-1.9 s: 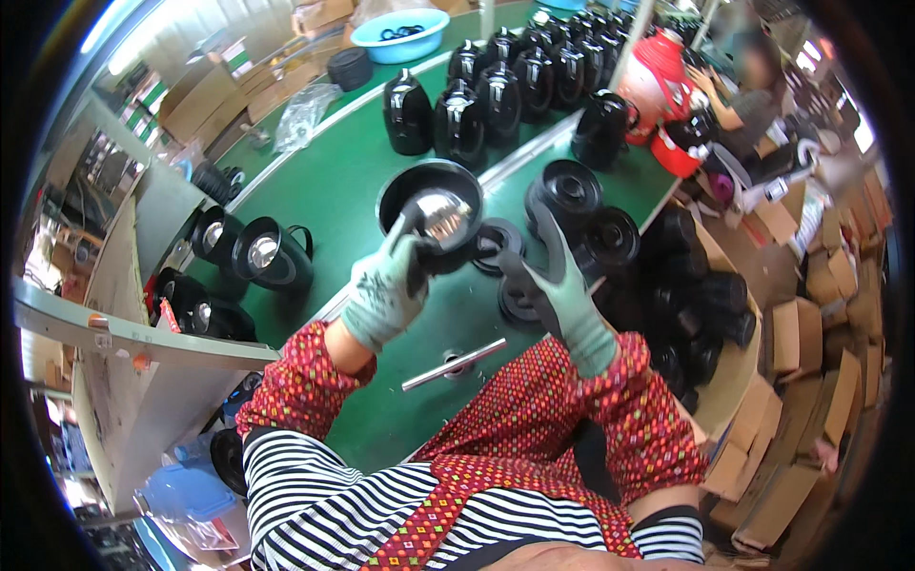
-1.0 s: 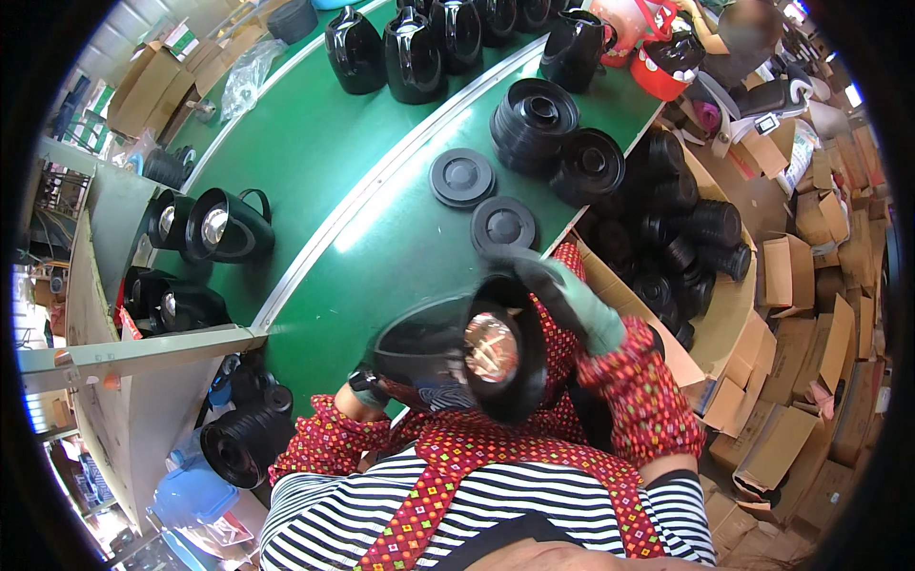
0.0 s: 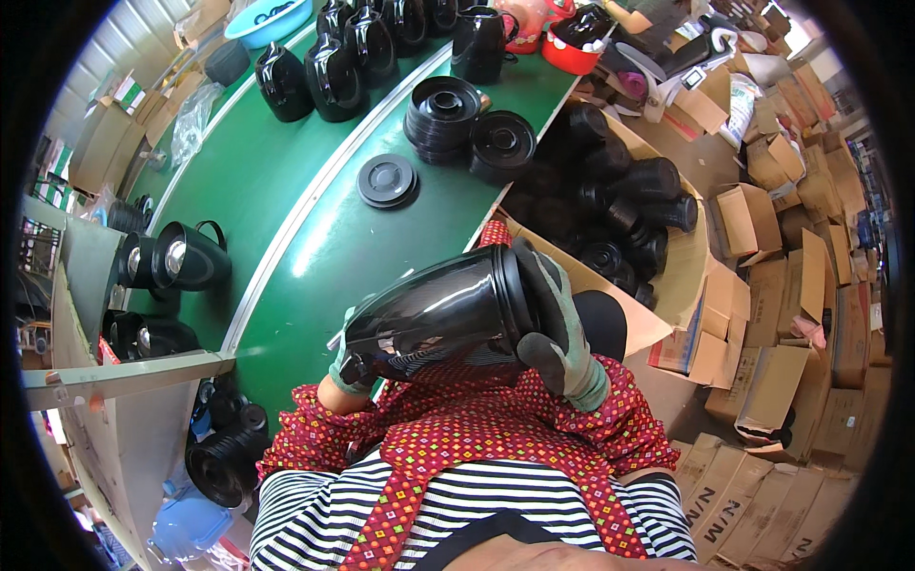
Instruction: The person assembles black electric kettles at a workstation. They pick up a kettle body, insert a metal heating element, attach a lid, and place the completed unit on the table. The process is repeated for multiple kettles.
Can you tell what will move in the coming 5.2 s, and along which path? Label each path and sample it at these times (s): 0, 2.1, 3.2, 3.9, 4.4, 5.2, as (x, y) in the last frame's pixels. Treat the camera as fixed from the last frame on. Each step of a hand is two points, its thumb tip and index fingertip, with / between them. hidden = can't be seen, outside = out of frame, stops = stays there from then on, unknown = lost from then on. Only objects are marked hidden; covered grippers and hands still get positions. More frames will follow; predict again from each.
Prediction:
black kettle body: (436, 317) (508, 324) (475, 291) (522, 332) (519, 304) (539, 369)
round black lid: (520, 303) (613, 349) (603, 329) hidden hidden (570, 308)
metal T-handle wrench: (343, 334) (343, 334) (343, 334) (343, 334) (343, 334) (400, 276)
left hand: (419, 305)/(453, 290) (465, 317)/(473, 267) (414, 265)/(411, 239) (487, 379)/(519, 326) (517, 368)/(513, 302) (377, 316)/(375, 273)
right hand: (520, 348)/(521, 246) (607, 293)/(552, 267) (556, 329)/(579, 263) (525, 380)/(526, 334) (578, 327)/(578, 277) (552, 339)/(548, 309)

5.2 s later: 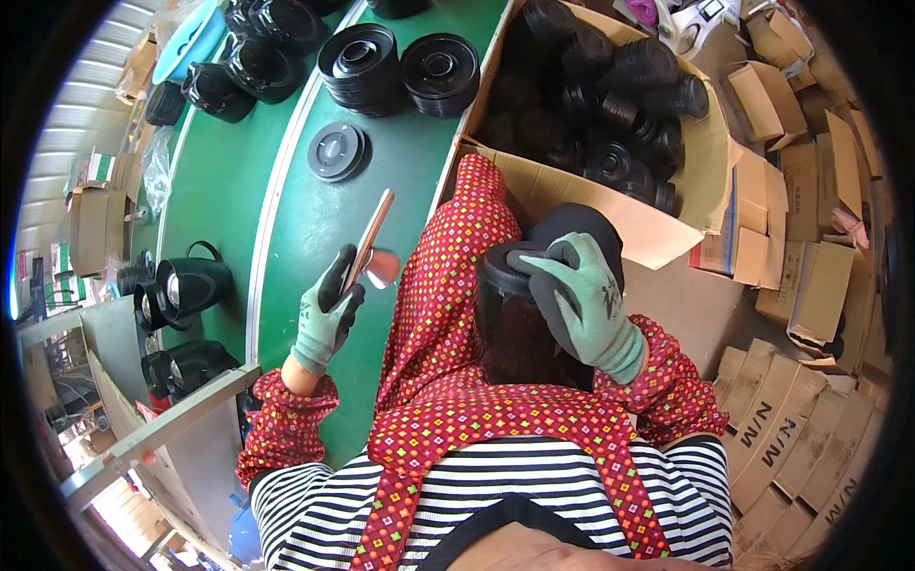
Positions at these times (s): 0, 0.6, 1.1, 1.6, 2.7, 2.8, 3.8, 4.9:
black kettle body: (526, 325) (537, 289) (513, 247) (562, 294) (551, 283) (546, 290) (531, 295) (236, 119)
round black lid: (518, 268) (524, 275) (502, 249) (553, 285) (537, 272) (533, 277) (534, 250) hidden
metal T-handle wrench: (369, 248) (562, 181) (543, 209) (555, 161) (532, 192) (524, 201) (380, 188) (377, 236)
left hand: (360, 294)/(348, 251) (532, 230)/(564, 168) (634, 290)/(640, 243) (534, 237)/(542, 245) (546, 208)/(524, 162) (527, 215)/(520, 172) (370, 225)/(359, 230) (241, 126)/(239, 136)
right hand: (536, 286)/(525, 252) (519, 198)/(504, 184) (521, 223)/(501, 201) (542, 247)/(536, 217) (516, 243)/(524, 190) (513, 246)/(524, 198) (543, 301)/(553, 236) (412, 205)/(407, 203)

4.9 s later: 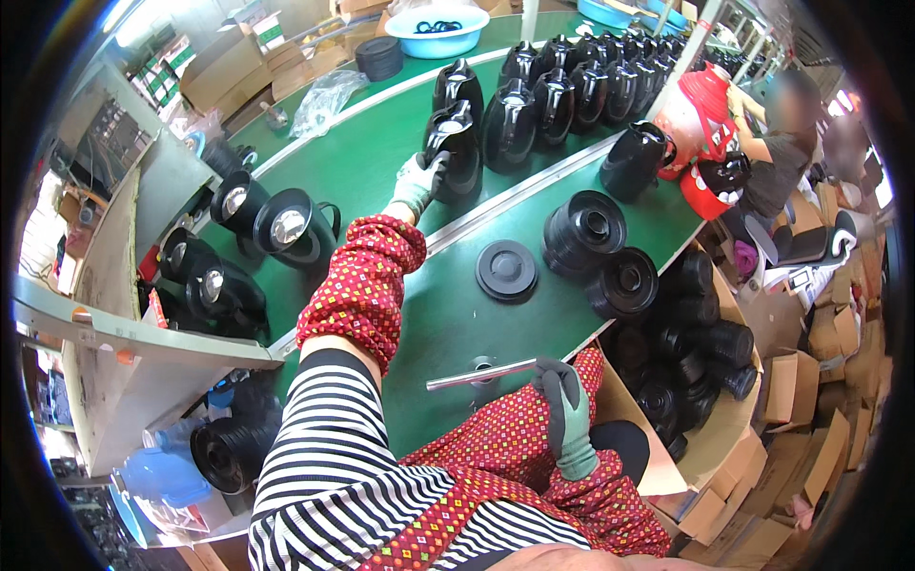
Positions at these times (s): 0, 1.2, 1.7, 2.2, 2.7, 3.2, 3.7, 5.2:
black kettle body: (453, 150) (471, 152) stops
black kettle body: (296, 230) (542, 363) (479, 398) (406, 377) (465, 392) (513, 422) (529, 444) (547, 450)
round black lid: (506, 270) (506, 270) (506, 270) (507, 275) (541, 396) (608, 454) (631, 485) (637, 512)
left hand: (453, 160)/(438, 162) (472, 410)/(481, 373) (461, 393)/(484, 361) (402, 373)/(415, 347) (452, 391)/(476, 376) (478, 413)/(483, 384) (515, 444)/(527, 397) (548, 459)/(565, 421)
right hand: (552, 372)/(542, 363) (581, 385)/(567, 348) (541, 394)/(516, 360) (489, 298)/(497, 247) (520, 438)/(556, 346) (614, 430)/(582, 391) (666, 435)/(598, 413) (666, 509)/(661, 447)

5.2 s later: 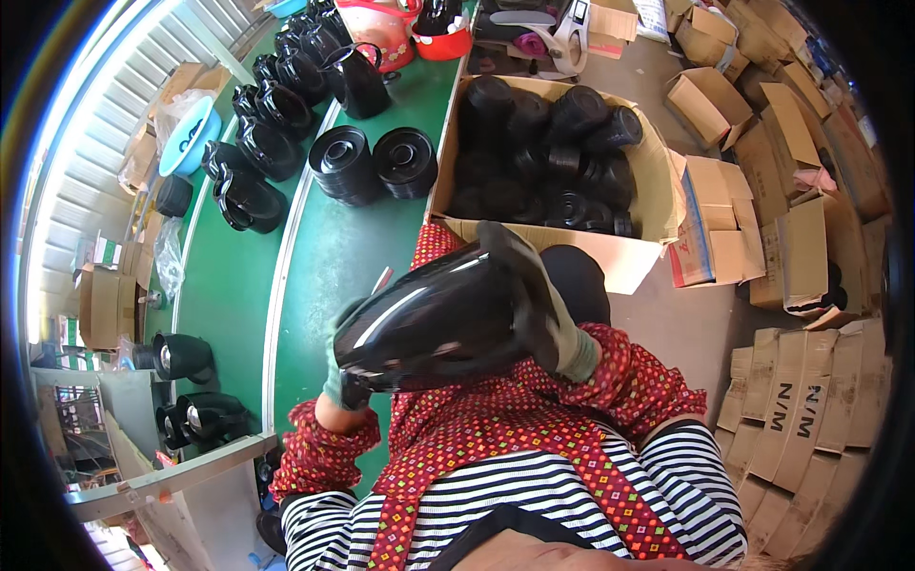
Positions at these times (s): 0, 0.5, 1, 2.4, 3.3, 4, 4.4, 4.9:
black kettle body: (432, 323) (436, 321) (423, 327) (440, 312) (459, 323) (545, 324) (502, 343) (505, 319)
round black lid: (515, 300) (504, 297) (473, 310) (519, 294) hidden (546, 264) (481, 291) (494, 286)
metal T-handle wrench: (377, 287) (377, 287) (377, 287) (377, 287) (377, 287) (377, 287) (374, 303) (460, 212)
left hand: (395, 326)/(391, 290) (443, 332)/(435, 280) (444, 331)/(443, 285) (409, 316)/(412, 277) (432, 376)/(444, 322) (443, 383)/(427, 338) (367, 344)/(358, 303) (441, 254)/(447, 207)
right hand: (534, 272)/(483, 231) (507, 317)/(487, 236) (493, 385)/(469, 271) (516, 300)/(503, 247) (495, 353)/(455, 323) (526, 264)/(532, 254) (494, 307)/(480, 286) (464, 239)/(453, 222)

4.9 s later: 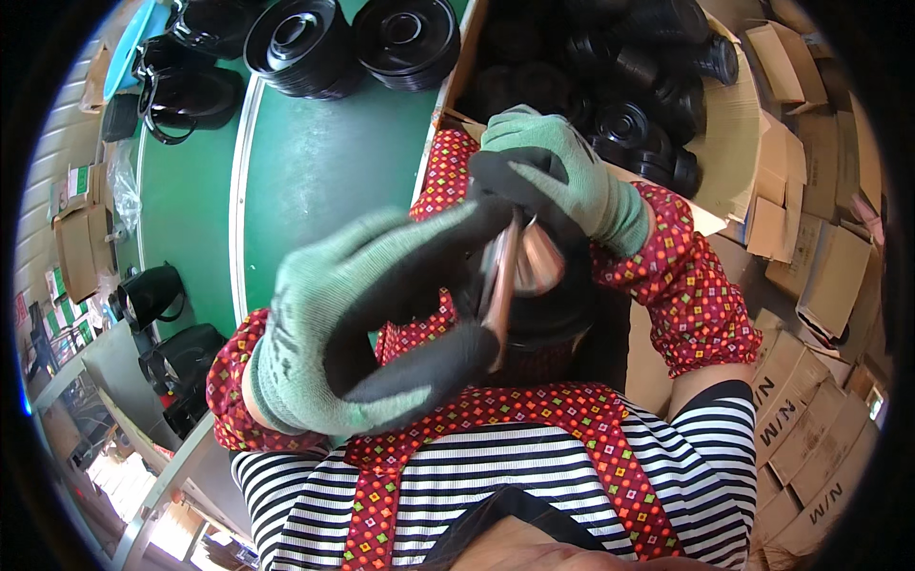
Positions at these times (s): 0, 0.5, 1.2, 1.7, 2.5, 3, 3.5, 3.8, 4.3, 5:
black kettle body: (532, 321) (490, 296) (533, 350) (523, 347) (524, 322) (309, 213) (159, 171) (147, 147) stops
round black lid: (526, 285) (484, 285) (525, 322) (514, 314) (515, 278) hidden hidden hidden hidden hidden
metal T-handle wrench: (512, 271) (547, 254) (658, 241) (532, 256) (343, 230) (341, 244) (340, 259) stops
stack of black lids: hidden hidden hidden hidden hidden hidden (632, 69) (632, 69) (632, 69) (612, 69)
left hand: (458, 333)/(473, 196) (650, 316)/(658, 251) (541, 356)/(554, 250) (485, 264)/(503, 197) (345, 253)/(325, 229) (310, 325)/(313, 289) (167, 183)/(162, 171) (136, 197)/(141, 200) (583, 66)/(558, 57) (557, 37)/(530, 44)
right hand: (487, 192)/(472, 164) (512, 213)/(482, 200) (526, 234)/(521, 216) (522, 250)/(536, 220) (530, 330)/(545, 272) (402, 127)/(375, 139) (583, 202)/(564, 192) (683, 152)/(672, 150) (663, 101)/(653, 116) (661, 76)/(661, 79)

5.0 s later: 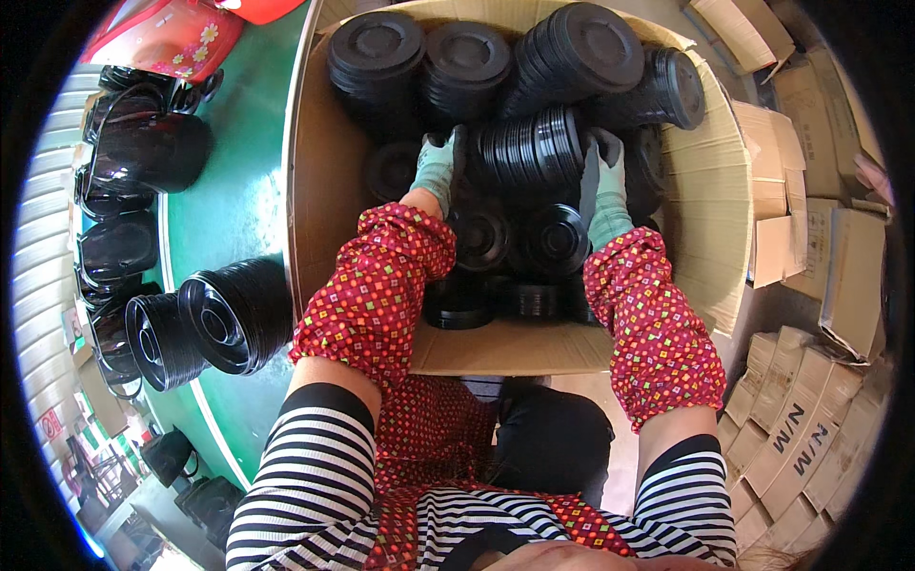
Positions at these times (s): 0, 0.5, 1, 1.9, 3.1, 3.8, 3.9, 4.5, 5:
black kettle body: (167, 457) (167, 457) (167, 457) (167, 457) (167, 457) outside outside (284, 539) outside
stack of black lids: (523, 151) (529, 155) (560, 230) (213, 407) (212, 450) stops
round black lid: hidden hidden hidden (208, 350) (184, 462) (184, 462) (184, 462) (197, 412) outside
left hand: (456, 125)/(437, 137) (468, 137)/(463, 153) (440, 189)/(447, 192) (241, 368)/(238, 351) (193, 456)/(173, 455) (316, 550)/(279, 502) (334, 565)/(304, 514) (304, 541)/(277, 498) (335, 551)/(314, 512)
right hand: (589, 135)/(594, 133) (552, 189)/(565, 135) (642, 244)/(664, 181) (188, 392)/(198, 306) (248, 521)/(216, 476) (389, 557)/(353, 523) (392, 561)/(361, 533) (219, 433)/(170, 382) outside/(256, 554)

